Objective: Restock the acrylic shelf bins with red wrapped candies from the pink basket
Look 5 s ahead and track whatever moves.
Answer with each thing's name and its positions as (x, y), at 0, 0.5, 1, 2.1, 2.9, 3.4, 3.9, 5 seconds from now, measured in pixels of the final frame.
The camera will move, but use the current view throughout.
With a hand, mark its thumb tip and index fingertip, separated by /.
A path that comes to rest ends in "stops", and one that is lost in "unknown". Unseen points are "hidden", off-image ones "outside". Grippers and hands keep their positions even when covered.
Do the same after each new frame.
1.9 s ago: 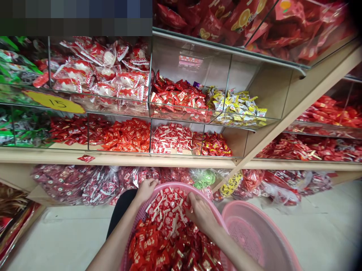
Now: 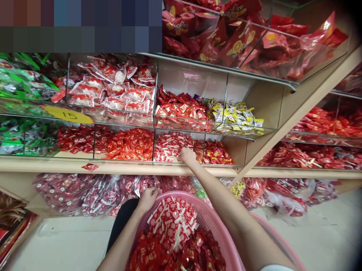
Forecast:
pink basket of red candies: (182, 242) (182, 245) (181, 249) (180, 248) (183, 246) (183, 244) (183, 244) (179, 250)
handful of red-and-white candies: hidden hidden hidden (185, 209) (183, 162) hidden hidden hidden
right hand: (179, 159)/(182, 153) (181, 160)/(184, 154) (186, 180)/(189, 178) (188, 212)/(185, 209) (178, 165)/(182, 164) unknown

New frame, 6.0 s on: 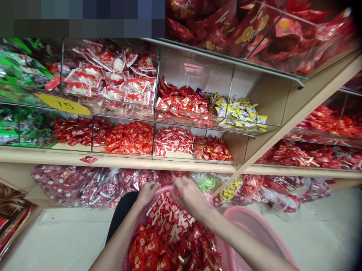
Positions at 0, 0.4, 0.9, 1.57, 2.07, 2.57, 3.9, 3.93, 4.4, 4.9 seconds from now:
handful of red-and-white candies: (176, 191) (164, 144) (160, 151) hidden hidden hidden hidden hidden hidden hidden
handful of red-and-white candies: hidden hidden hidden hidden hidden hidden (187, 222) (187, 222) (185, 222) (177, 171)
right hand: (176, 192)/(175, 192) (162, 148)/(164, 146) (154, 152)/(158, 154) (173, 157)/(173, 152) (176, 155)/(175, 150) (183, 198)/(183, 195) (189, 229)/(185, 217) (189, 229)/(185, 216) (189, 226)/(183, 216) (177, 172)/(178, 172)

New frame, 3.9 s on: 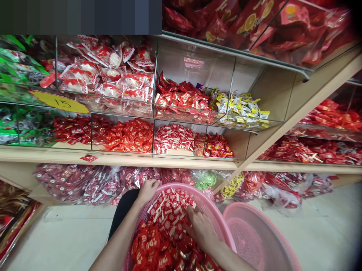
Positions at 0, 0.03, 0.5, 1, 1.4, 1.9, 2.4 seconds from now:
pink basket of red candies: (180, 236) (180, 236) (180, 235) (180, 232) (179, 223) (179, 226) (181, 234)
handful of red-and-white candies: (188, 219) (188, 219) (186, 218) (177, 168) (162, 145) hidden hidden
right hand: (190, 225)/(186, 214) (190, 225)/(186, 213) (190, 223)/(184, 213) (177, 169)/(178, 170) (162, 152)/(159, 147) (163, 152)/(159, 150) (182, 158)/(183, 152)

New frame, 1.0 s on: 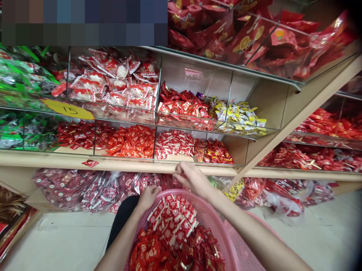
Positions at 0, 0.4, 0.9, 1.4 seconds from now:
pink basket of red candies: (181, 241) (180, 231) (180, 234) (182, 243)
handful of red-and-white candies: (178, 174) (163, 150) hidden hidden
right hand: (178, 175)/(180, 175) (163, 158)/(161, 153) (164, 158)/(160, 155) (184, 164)/(184, 158)

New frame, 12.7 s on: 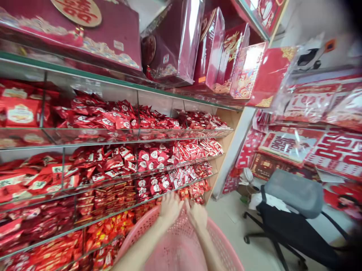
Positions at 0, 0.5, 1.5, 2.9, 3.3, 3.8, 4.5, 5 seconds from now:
empty pink perforated basket: (178, 252) (164, 260) (164, 263) (207, 209) (211, 213) stops
left hand: (182, 200)/(177, 201) (160, 202)/(155, 209) (156, 208)/(152, 216) (194, 182)/(189, 188) (195, 180)/(190, 186) (193, 183)/(187, 187) stops
right hand: (186, 199)/(187, 207) (167, 197)/(171, 206) (163, 202)/(166, 210) (198, 178)/(197, 184) (197, 176)/(198, 182) (195, 177)/(195, 183) (196, 179)/(197, 183) (197, 179)/(197, 183)

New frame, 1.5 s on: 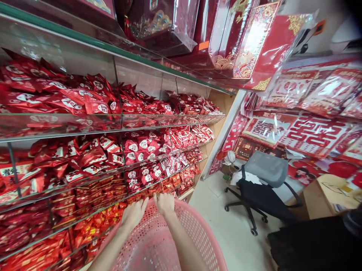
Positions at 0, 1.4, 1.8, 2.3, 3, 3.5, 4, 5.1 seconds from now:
empty pink perforated basket: (159, 248) (198, 193) (202, 196) (203, 197) (201, 197) (201, 198) (200, 195) (200, 193)
left hand: (148, 199)/(145, 206) (185, 169)/(181, 174) (186, 167)/(181, 172) (185, 170)/(179, 174) stops
right hand: (156, 192)/(159, 199) (189, 165)/(189, 170) (188, 163)/(189, 168) (186, 164)/(187, 169) (188, 165)/(188, 169) (188, 166)/(188, 169) (201, 154)/(198, 156) (210, 154)/(207, 154)

